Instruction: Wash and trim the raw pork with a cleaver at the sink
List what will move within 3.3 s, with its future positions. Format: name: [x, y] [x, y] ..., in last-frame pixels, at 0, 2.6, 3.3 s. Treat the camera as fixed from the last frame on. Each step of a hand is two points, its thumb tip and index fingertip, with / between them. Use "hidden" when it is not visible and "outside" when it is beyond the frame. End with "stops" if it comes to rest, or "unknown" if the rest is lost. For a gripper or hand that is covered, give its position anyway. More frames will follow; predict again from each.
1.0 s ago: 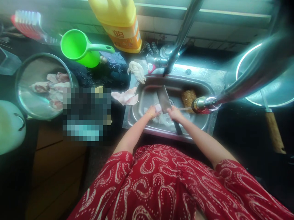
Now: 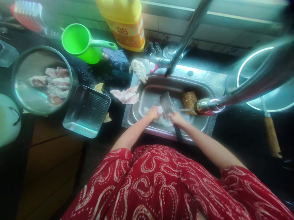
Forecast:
steel cleaver with black handle: [168, 109] [166, 107] [163, 103]
left hand: [160, 115]/[157, 110] [159, 114]/[158, 109] [159, 109]/[156, 109]
right hand: [169, 115]/[169, 115] [169, 114]/[170, 116] [164, 110]/[163, 111]

